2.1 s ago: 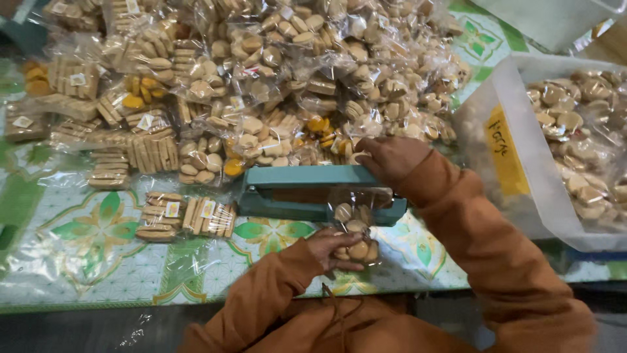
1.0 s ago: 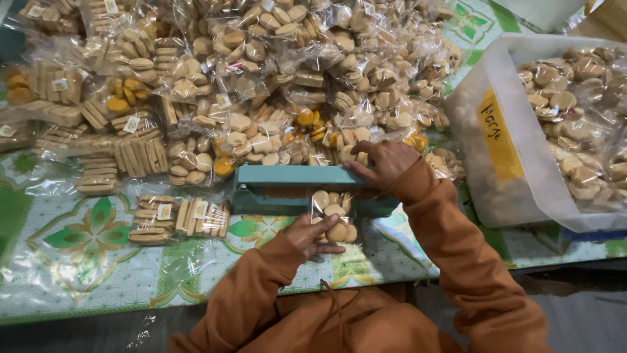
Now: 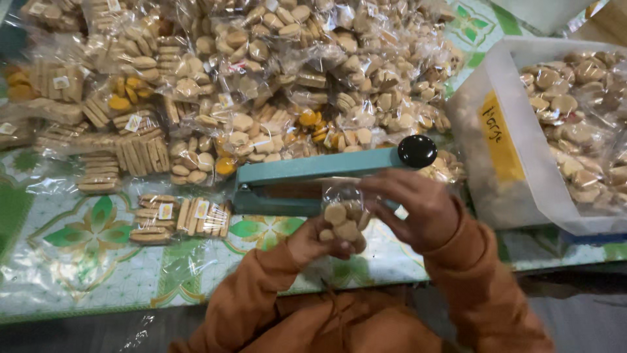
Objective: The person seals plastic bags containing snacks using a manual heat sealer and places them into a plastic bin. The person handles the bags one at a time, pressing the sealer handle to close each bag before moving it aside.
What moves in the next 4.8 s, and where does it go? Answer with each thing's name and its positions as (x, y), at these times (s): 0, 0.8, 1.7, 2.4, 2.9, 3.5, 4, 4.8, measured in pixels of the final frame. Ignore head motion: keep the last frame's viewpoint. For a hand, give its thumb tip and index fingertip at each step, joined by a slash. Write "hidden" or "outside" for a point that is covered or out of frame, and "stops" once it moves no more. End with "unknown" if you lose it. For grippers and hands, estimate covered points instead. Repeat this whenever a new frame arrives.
clear bag of round biscuits: hidden hidden (379, 266) (348, 225) (346, 215) (331, 217) stops
left hand: (343, 246)/(353, 228) (294, 167)/(293, 125) (376, 297)/(392, 245) (332, 219)/(327, 216) (355, 227)/(350, 221) (332, 221)/(333, 220) stops
right hand: (368, 203)/(362, 184) (586, 186)/(601, 186) (385, 233)/(393, 225) (381, 217)/(384, 204) (355, 179)/(361, 167) (364, 170)/(372, 155) (364, 166)/(376, 158) (373, 144)/(378, 131)

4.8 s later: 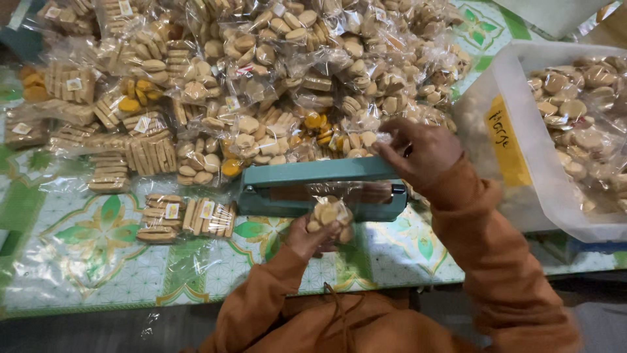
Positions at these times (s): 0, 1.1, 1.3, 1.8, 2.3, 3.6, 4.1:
clear bag of round biscuits: hidden hidden (601, 186) (468, 233) (341, 245) (334, 220) (332, 218)
left hand: (334, 227)/(334, 217) (294, 197)/(288, 153) (284, 207)/(278, 172) (372, 271)/(371, 202) (346, 270)/(355, 244) (338, 227)/(339, 219) (337, 223)/(338, 219)
right hand: (375, 145)/(380, 133) (603, 193)/(609, 167) (609, 165)/(608, 163) (513, 251)/(509, 227) (366, 218)/(350, 208) (361, 164)/(370, 158) (359, 165)/(373, 161)

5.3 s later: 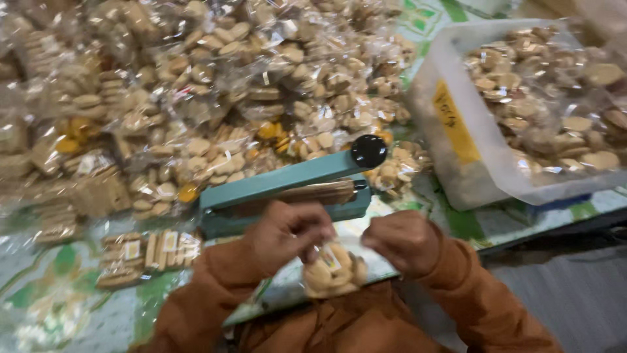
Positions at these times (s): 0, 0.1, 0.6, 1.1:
clear bag of round biscuits: (331, 267) (328, 227) hidden hidden
clear bag of round biscuits: (598, 78) (598, 78) (623, 76) (532, 107)
left hand: (324, 222)/(328, 227) (295, 181)/(304, 185) (250, 220)/(247, 188) (298, 245)/(293, 199)
right hand: (369, 244)/(374, 242) (411, 217)/(409, 218) (599, 100)/(616, 91) (571, 124)/(574, 122)

